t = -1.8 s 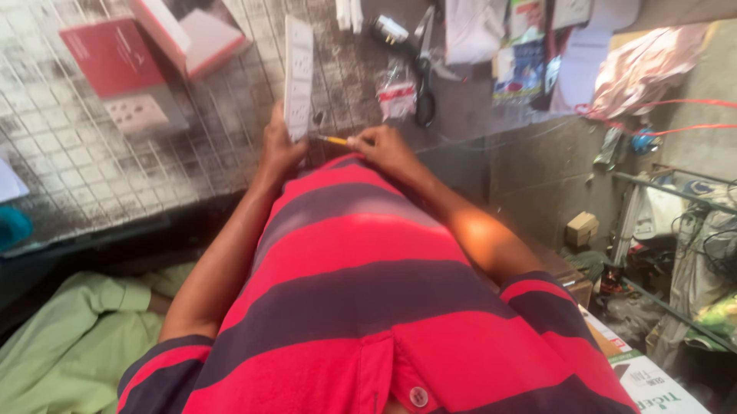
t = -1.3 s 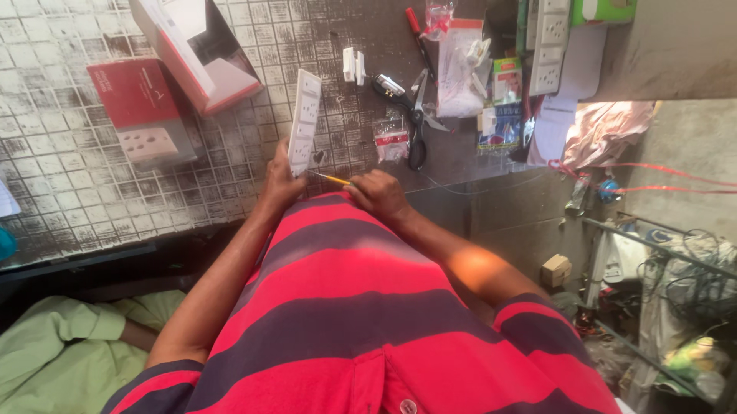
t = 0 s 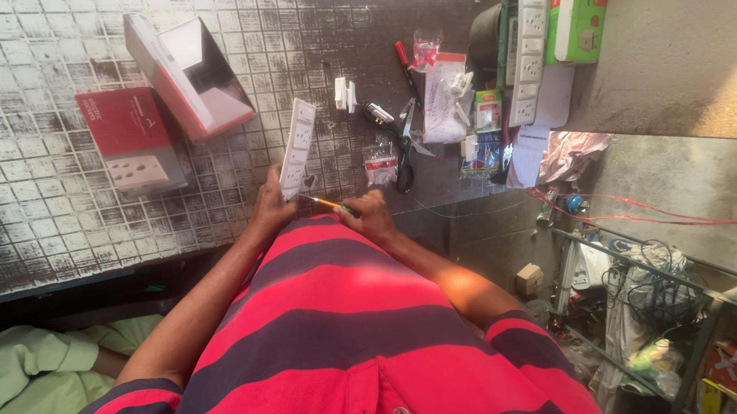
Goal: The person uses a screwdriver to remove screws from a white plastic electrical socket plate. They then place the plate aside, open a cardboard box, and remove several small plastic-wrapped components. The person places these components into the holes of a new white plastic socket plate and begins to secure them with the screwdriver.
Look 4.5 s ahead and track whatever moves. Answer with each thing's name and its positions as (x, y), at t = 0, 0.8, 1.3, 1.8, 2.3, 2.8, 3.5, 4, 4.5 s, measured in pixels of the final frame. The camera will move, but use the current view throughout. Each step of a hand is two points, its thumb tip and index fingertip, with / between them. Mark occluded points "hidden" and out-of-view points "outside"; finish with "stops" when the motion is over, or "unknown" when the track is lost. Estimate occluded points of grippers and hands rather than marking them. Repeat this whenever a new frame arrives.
white plastic socket plate: (297, 148) (294, 178) (297, 198) (299, 197) (297, 188) (297, 181) (299, 178) (301, 174) (306, 162)
yellow and green screwdriver: (335, 206) (340, 228) (328, 237) (331, 237) (329, 231) (329, 228) (330, 224) stops
left hand: (296, 193)/(286, 164) (289, 220)/(275, 201) (294, 229)/(283, 222) (292, 225)/(292, 216) (289, 220)/(283, 214) (289, 215)/(285, 210) (290, 211)/(284, 212) (290, 208)/(283, 207) (293, 207)/(286, 205)
right hand: (335, 212)/(343, 207) (345, 238)/(347, 223) (336, 244)/(337, 230) (338, 246)/(339, 232) (336, 240)/(340, 227) (337, 238)/(340, 225) (335, 238)/(343, 225) (335, 223)/(336, 223) (333, 218)/(334, 233)

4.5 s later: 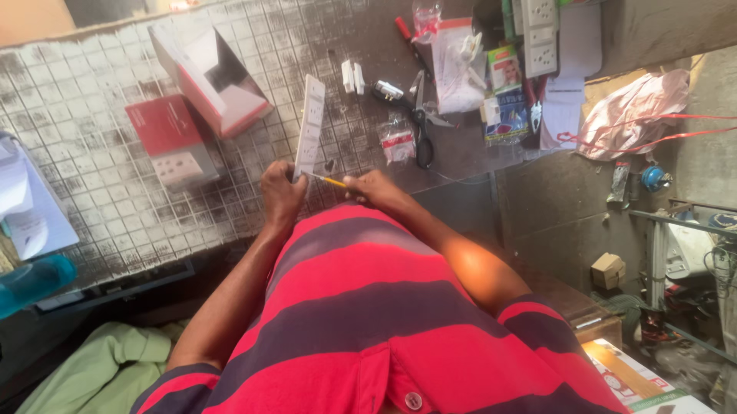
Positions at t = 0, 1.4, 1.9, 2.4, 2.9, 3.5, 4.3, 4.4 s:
white plastic socket plate: (310, 127) (302, 141) (303, 141) (303, 143) (302, 144) (300, 145) stops
yellow and green screwdriver: (341, 184) (332, 175) (330, 175) (330, 178) (329, 178) (326, 175) (350, 179) (350, 180)
left hand: (302, 173)/(296, 172) (296, 170)/(288, 162) (295, 171)/(290, 166) (294, 173)/(292, 168) (294, 173)/(291, 169) (293, 170)/(285, 170) (301, 165)/(287, 139) (302, 169)/(281, 129)
right hand: (344, 182)/(349, 199) (340, 183)/(342, 172) (339, 186)/(339, 173) (340, 187)/(338, 178) (339, 187)/(336, 177) (334, 187)/(331, 173) (353, 183)/(357, 174) (353, 183)/(357, 176)

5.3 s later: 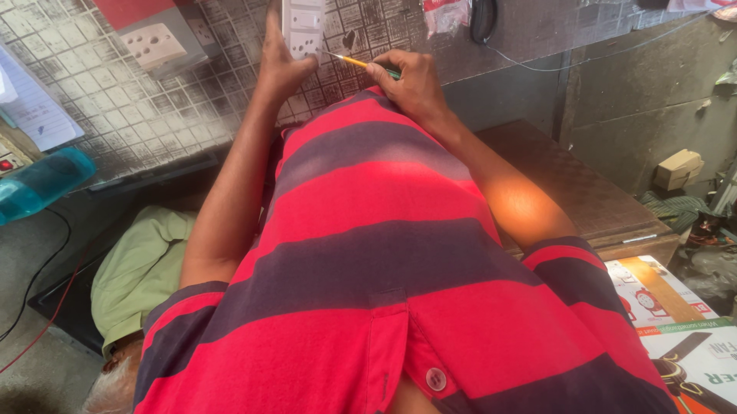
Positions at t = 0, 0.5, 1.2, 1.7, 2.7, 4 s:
white plastic socket plate: (303, 23) (303, 23) (303, 22) (303, 22) outside (299, 6)

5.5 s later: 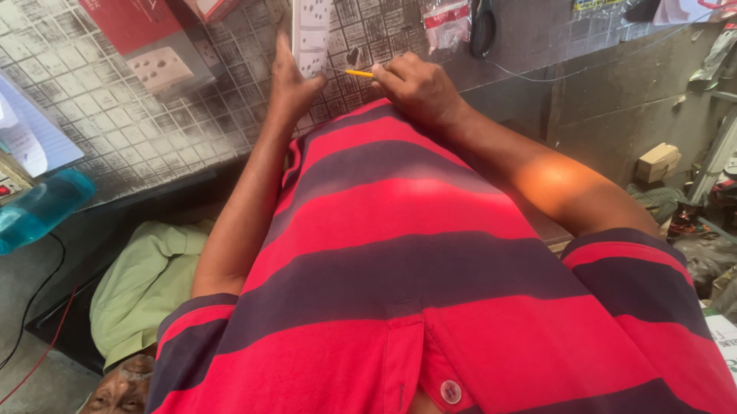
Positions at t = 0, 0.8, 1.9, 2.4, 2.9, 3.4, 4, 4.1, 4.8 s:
white plastic socket plate: (311, 30) (310, 31) (307, 46) (306, 47) (306, 47) (307, 48) (309, 39) (309, 38) outside
left hand: (323, 71)/(285, 3) (320, 74)/(283, 8) (322, 70)/(299, 14) (318, 71)/(286, 13) (324, 66)/(286, 12) (324, 64)/(297, 21) (323, 60)/(295, 19) (322, 60)/(293, 21) (326, 66)/(303, 24)

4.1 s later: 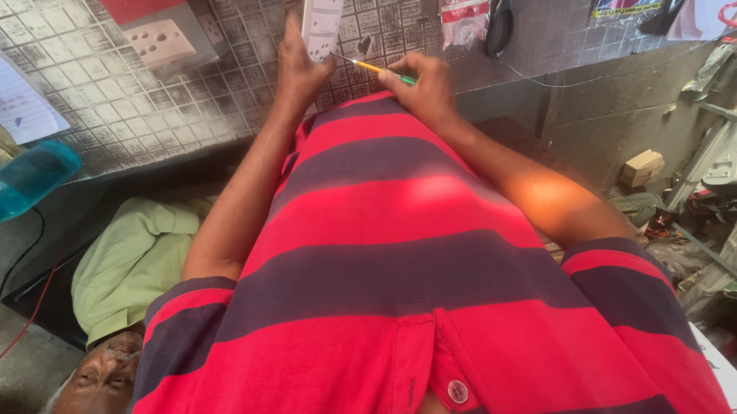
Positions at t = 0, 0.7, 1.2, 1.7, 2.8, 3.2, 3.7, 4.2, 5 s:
white plastic socket plate: (322, 24) outside outside outside (346, 17) (349, 16) outside outside (358, 3)
yellow and green screwdriver: (379, 70) (380, 73) (379, 59) (394, 62) (388, 78) (387, 83) (391, 79) (397, 85) (395, 78)
left hand: (334, 48)/(307, 5) (336, 54)/(316, 8) (335, 44)/(315, 13) (335, 58)/(320, 27) (334, 63)/(328, 51) (337, 66)/(329, 51) (345, 65)/(339, 48) (346, 64)/(337, 52) (344, 64)/(337, 62)
right hand: (383, 73)/(393, 68) (385, 89)/(389, 69) (380, 68)/(389, 64) (400, 69)/(407, 60) (396, 92)/(395, 73) (397, 99)/(396, 83) (404, 94)/(402, 79) (404, 103)/(401, 86) (407, 82)/(411, 79)

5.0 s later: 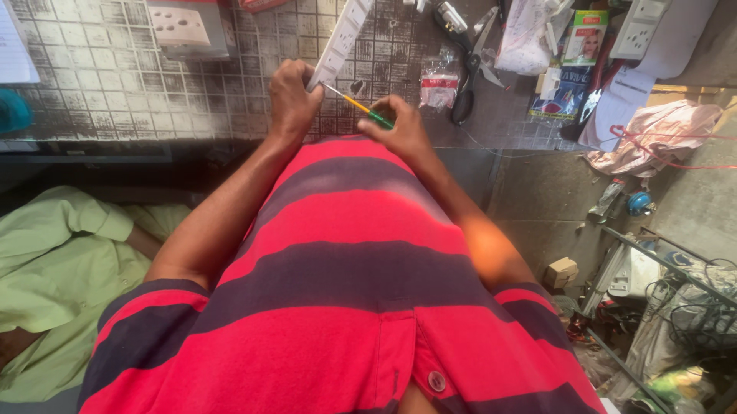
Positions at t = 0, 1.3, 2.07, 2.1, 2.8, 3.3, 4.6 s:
white plastic socket plate: (342, 40) (334, 47) (334, 48) (333, 48) (334, 49) (332, 50) (324, 55)
yellow and green screwdriver: (362, 108) (356, 102) (359, 96) (359, 96) (357, 96) (357, 96) (352, 92)
left hand: (319, 87)/(313, 82) (318, 80)/(309, 76) (316, 74)/(312, 70) (315, 74)/(312, 70) (316, 74)/(310, 71) (316, 73)/(311, 70) (313, 72)/(302, 67)
right hand: (371, 113)/(375, 114) (364, 115)/(370, 102) (364, 110)/(372, 98) (365, 109)/(372, 98) (366, 111)/(367, 93) stops

